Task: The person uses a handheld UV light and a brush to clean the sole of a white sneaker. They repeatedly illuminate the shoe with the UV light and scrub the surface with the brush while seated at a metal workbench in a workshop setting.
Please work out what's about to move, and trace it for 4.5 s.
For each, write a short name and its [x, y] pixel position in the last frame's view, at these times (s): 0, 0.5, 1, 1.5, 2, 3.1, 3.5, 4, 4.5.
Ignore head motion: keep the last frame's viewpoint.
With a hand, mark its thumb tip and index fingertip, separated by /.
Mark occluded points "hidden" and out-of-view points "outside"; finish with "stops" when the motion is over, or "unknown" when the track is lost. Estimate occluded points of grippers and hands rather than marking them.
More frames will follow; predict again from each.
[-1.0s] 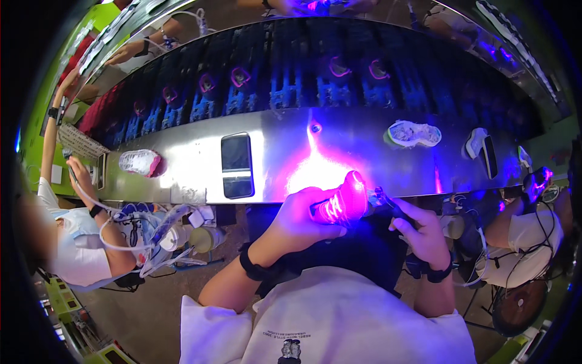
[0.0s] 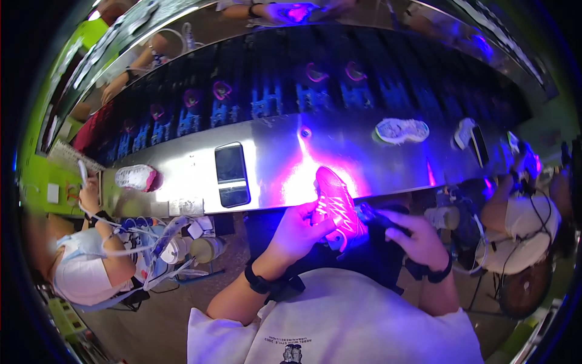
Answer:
dark sneaker with pink laces and trim: [337, 207] [333, 190] [323, 187] [333, 193] [340, 193] [297, 82] stops
dark sneaker with pink laces and trim: [316, 74] [316, 74] [316, 74] [316, 74] [316, 74] [340, 93] [351, 130] [365, 156] [405, 183]
black-handled brush: [379, 218] [389, 213] [366, 182] [380, 183] [391, 194] [407, 170] [410, 181] [421, 175] [403, 175]
left hand: [334, 220]/[333, 211] [335, 199]/[327, 185] [305, 175]/[319, 182] [309, 184]/[341, 195] [323, 188]/[356, 195] [340, 96]/[331, 71] [340, 149]/[344, 118] [357, 172]/[341, 154] [354, 208]/[373, 193]
right hand: [386, 233]/[377, 210] [399, 228]/[392, 205] [386, 199]/[376, 175] [396, 197]/[383, 171] [394, 205]/[388, 180] [405, 188]/[406, 171] [408, 197]/[410, 179] [419, 190]/[419, 169] [409, 192]/[406, 167]

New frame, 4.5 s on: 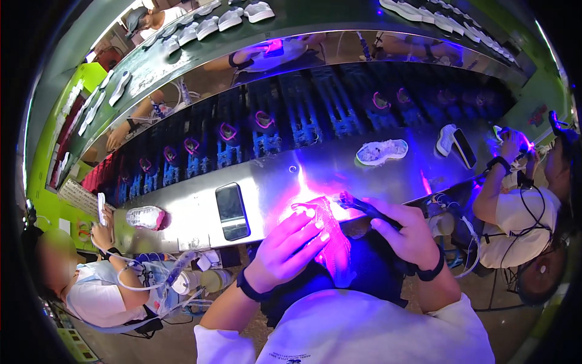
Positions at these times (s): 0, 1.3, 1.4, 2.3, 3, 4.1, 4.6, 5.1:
dark sneaker with pink laces and trim: [329, 238] [333, 229] [332, 230] [344, 222] [338, 228] [329, 213] [322, 224] [314, 228]
black-handled brush: [366, 208] [377, 239] [376, 239] [374, 210] [370, 227] [363, 206] [359, 211] [372, 220]
left hand: [314, 248]/[327, 235] [316, 238]/[323, 213] [316, 239]/[323, 214] [347, 250]/[344, 222] [338, 242]/[338, 236] [310, 209]/[323, 214] [307, 221]/[330, 222] [307, 223]/[332, 222]
right hand: [374, 225]/[368, 199] [380, 255]/[374, 234] [379, 255]/[373, 234] [382, 222]/[373, 203] [378, 238]/[368, 220] [382, 215]/[370, 197] [378, 220]/[367, 201] [377, 231]/[367, 212]

